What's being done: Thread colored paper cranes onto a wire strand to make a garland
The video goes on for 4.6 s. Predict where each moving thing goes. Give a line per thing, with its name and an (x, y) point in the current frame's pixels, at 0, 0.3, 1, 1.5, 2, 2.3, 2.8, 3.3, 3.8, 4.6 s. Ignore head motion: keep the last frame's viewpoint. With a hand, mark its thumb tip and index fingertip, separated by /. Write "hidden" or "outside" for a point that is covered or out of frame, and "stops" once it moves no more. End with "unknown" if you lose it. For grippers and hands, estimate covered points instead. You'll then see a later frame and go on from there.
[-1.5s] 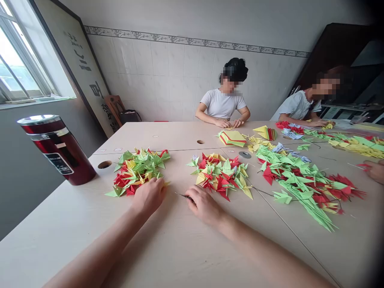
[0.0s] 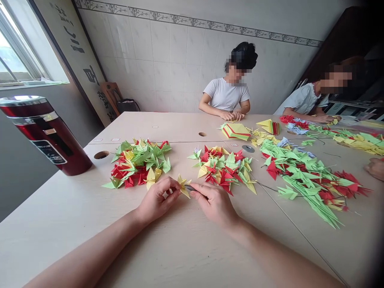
small black thread snips: (193, 189) (193, 189) (199, 186) (218, 169) (203, 176) (195, 182) (195, 183) (205, 179) (211, 176) (219, 173)
yellow paper crane: (183, 186) (183, 185) (186, 177) (202, 169) (181, 184) (183, 184) (183, 185) (185, 185) (211, 164) hidden
left hand: (179, 191)/(180, 192) (179, 191)/(179, 192) (179, 181)/(177, 184) (193, 173)/(191, 163) (182, 180)/(182, 180) (185, 178)/(184, 179) (186, 180)/(184, 181) (186, 182)/(187, 182) (189, 188)/(190, 182) (163, 171)/(162, 175)
right hand: (193, 192)/(186, 185) (193, 191)/(186, 185) (195, 189)/(189, 180) (214, 164)/(211, 168) (201, 178)/(196, 174) (196, 184)/(192, 180) (197, 184)/(193, 181) (197, 182)/(196, 175) (215, 164)/(214, 165) (210, 170)/(208, 172)

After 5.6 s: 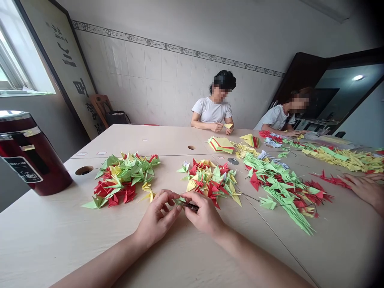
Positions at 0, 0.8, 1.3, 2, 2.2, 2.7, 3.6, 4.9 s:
green paper crane: (179, 201) (170, 196) (172, 201) (173, 202) (173, 202) (174, 203) (179, 201) (180, 207)
left hand: (179, 206)/(181, 202) (173, 196)/(170, 184) (176, 201)/(172, 199) (174, 202)/(173, 199) (174, 202)/(173, 200) (175, 203)/(174, 200) (177, 204)/(173, 202) (176, 208)/(177, 207)
right hand: (187, 206)/(180, 198) (182, 204)/(178, 195) (179, 209)/(177, 204) (183, 207)/(177, 201) (184, 206)/(177, 200) (184, 207)/(178, 202) (186, 202)/(182, 195) (183, 203)/(191, 209)

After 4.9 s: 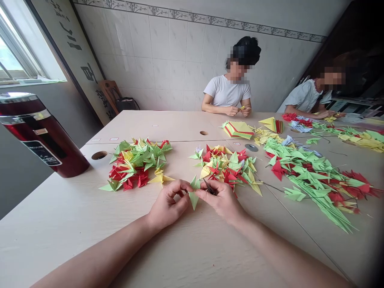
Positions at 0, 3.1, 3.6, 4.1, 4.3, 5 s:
small black thread snips: (209, 188) hidden (196, 178) (186, 177) stops
green paper crane: (194, 193) (217, 157) stops
yellow paper crane: (160, 177) hidden (176, 174) (177, 177) stops
left hand: (190, 194)/(192, 194) (167, 180)/(169, 170) (173, 174)/(175, 167) (173, 175)/(177, 163) (175, 176)/(179, 164) (176, 177)/(180, 168)

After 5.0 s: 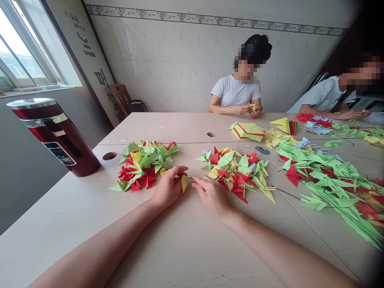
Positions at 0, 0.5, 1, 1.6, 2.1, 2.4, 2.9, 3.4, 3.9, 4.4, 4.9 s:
small black thread snips: (193, 180) (193, 181) (193, 181) (193, 180) (198, 178) (198, 180) (196, 180) (196, 180) (205, 185) (204, 185) (229, 168)
yellow paper crane: (184, 182) (184, 183) (184, 183) (185, 183) (187, 176) (183, 173) (188, 179) (188, 179) (193, 186) (191, 188) (219, 164)
yellow paper crane: (163, 171) (163, 171) (163, 171) (163, 171) (163, 171) (163, 171) (163, 171) (163, 171) (163, 171) (163, 171) (174, 174)
left hand: (184, 179)/(188, 170) (182, 178)/(188, 171) (184, 179)/(189, 173) (184, 179)/(189, 173) (185, 177)/(188, 173) (183, 167)/(183, 175) (189, 173)/(185, 179) (189, 173)/(186, 179) (190, 179)/(194, 178) (194, 186)/(191, 188) (171, 176)/(176, 171)
right hand: (195, 183)/(190, 177) (196, 184)/(189, 178) (196, 184)/(190, 178) (197, 184)/(190, 179) (198, 180)/(193, 175) (198, 182)/(191, 174) (197, 183)/(189, 177) (198, 183)/(190, 178) (197, 185)/(196, 184) (195, 187)/(194, 187) (220, 164)/(218, 159)

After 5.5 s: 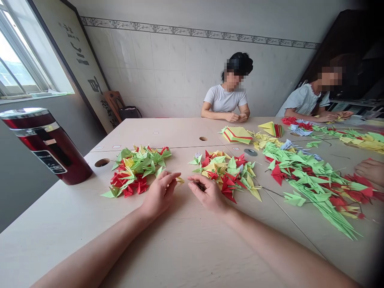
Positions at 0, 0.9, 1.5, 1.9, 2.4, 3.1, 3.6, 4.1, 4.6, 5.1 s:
small black thread snips: (199, 185) (193, 185) (188, 184) (187, 185) (193, 182) (192, 193) (194, 186) (192, 184) (190, 184) (194, 188)
yellow paper crane: (179, 180) (179, 186) (178, 187) (178, 188) (180, 185) (181, 189) (182, 185) (181, 184) (181, 185) (184, 189)
left hand: (175, 180)/(181, 174) (179, 184)/(182, 180) (176, 186)/(183, 182) (176, 186)/(183, 182) (181, 182)/(183, 181) (184, 181)/(182, 192) (186, 187)/(186, 183) (186, 184)/(184, 184) (186, 185)/(184, 185) (189, 194)/(189, 192)
right hand: (190, 185)/(187, 180) (188, 186)/(185, 180) (187, 187)/(182, 181) (187, 188)/(182, 182) (189, 183)/(185, 177) (189, 194)/(183, 191) (187, 188)/(187, 184) (188, 186)/(185, 184) (188, 185)/(186, 186) (188, 189)/(188, 188)

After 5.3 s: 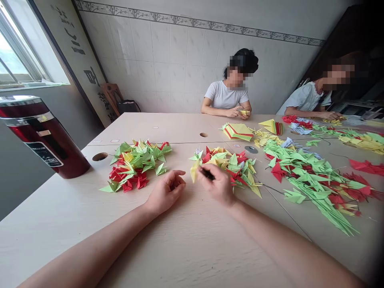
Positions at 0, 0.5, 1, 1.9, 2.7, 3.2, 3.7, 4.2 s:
small black thread snips: (206, 173) (212, 167) (198, 182) (196, 186) (198, 184) (199, 183) (189, 179) (189, 179)
green paper crane: (160, 169) (169, 171) (178, 174) (184, 183) (184, 180) (176, 170) (180, 175) (181, 177)
left hand: (184, 184)/(186, 175) (172, 179)/(172, 170) (183, 179)/(183, 175) (188, 185)/(189, 176) (188, 183)/(186, 184) (177, 174)/(177, 174) (182, 179)/(181, 178) (184, 179)/(181, 178)
right hand: (199, 171)/(198, 171) (203, 166)/(201, 167) (190, 184)/(189, 175) (191, 186)/(190, 179) (192, 185)/(190, 182) (190, 185)/(188, 173) (190, 183)/(184, 178) (191, 182)/(184, 177)

